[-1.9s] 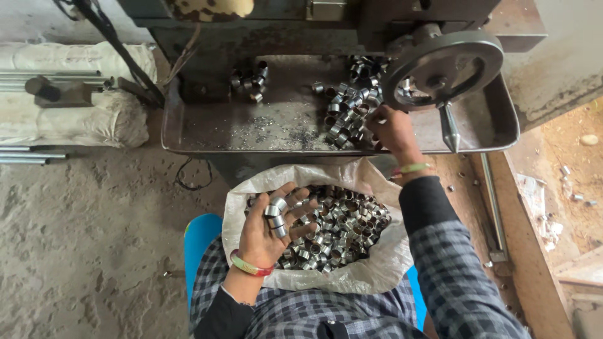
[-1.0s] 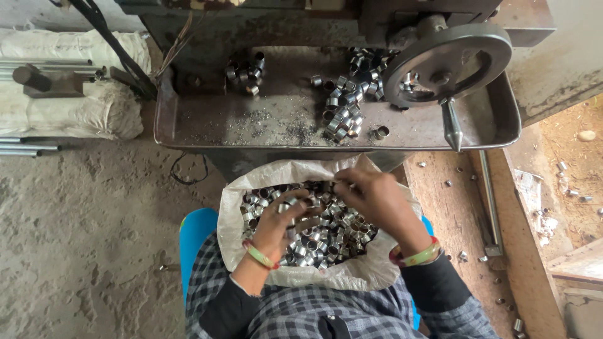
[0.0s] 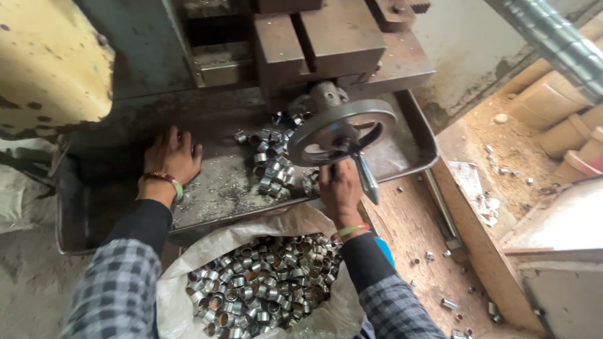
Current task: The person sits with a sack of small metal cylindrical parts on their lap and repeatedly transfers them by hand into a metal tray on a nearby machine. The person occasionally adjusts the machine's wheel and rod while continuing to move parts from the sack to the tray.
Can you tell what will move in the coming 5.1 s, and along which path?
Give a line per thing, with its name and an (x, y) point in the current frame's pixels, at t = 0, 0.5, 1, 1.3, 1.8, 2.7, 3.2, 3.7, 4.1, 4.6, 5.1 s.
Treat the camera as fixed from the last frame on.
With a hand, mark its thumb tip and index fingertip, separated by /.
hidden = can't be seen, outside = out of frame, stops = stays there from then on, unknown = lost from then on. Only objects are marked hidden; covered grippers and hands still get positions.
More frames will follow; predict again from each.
handful of shiny metal rings: (173, 144) (201, 214) (240, 313) (246, 316) hidden hidden hidden hidden hidden hidden hidden
handful of shiny metal rings: hidden hidden hidden hidden hidden hidden (276, 157) (208, 165) (220, 238) (250, 333) (254, 332)
few small steel rings: hidden hidden hidden hidden hidden hidden hidden hidden hidden (292, 284) (343, 288)
left hand: (198, 146)/(185, 136) (176, 196)/(201, 192) (230, 293)/(248, 269) (250, 323)/(255, 276) (219, 235)/(232, 213) (263, 125)/(248, 112) (292, 163)/(283, 150) (195, 147)/(205, 150) (203, 228)/(214, 216) outside/(251, 306) outside/(263, 299)
right hand: (324, 162)/(329, 160) (328, 163)/(333, 158) (326, 163)/(331, 165) (326, 162)/(330, 165) (320, 166)/(330, 164) (340, 187)/(340, 187) (317, 194)/(322, 193) (310, 174)/(318, 173) (319, 166)/(323, 163) (287, 294)/(279, 288) (341, 280)/(328, 279)

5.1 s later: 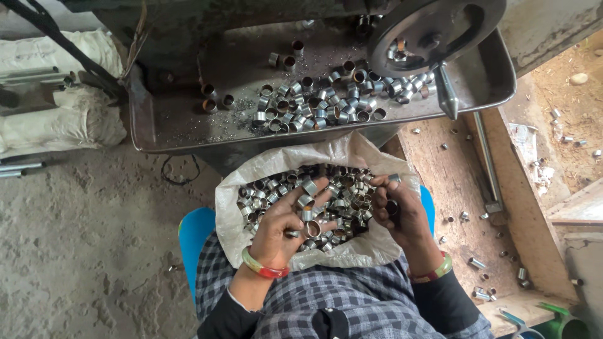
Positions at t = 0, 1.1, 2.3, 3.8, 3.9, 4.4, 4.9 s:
handful of shiny metal rings: (307, 209) (319, 216) (312, 199) hidden hidden hidden hidden
handful of shiny metal rings: hidden hidden hidden (287, 108) (284, 106) (269, 101) (264, 106)
few small steel rings: (393, 191) hidden (347, 181) (350, 189) (359, 186) (368, 188) (371, 196)
left hand: (300, 223)/(317, 184) (303, 199)/(320, 201) (296, 188)/(315, 185) (303, 124)/(271, 87) (305, 124)/(275, 86) (280, 107)/(274, 95) (246, 89)/(259, 81)
right hand: (393, 183)/(377, 183) (380, 162)/(390, 136) (351, 193)/(333, 170) (362, 187)/(344, 176) (358, 187)/(343, 176) (376, 174)/(360, 174) (375, 181)/(357, 182)

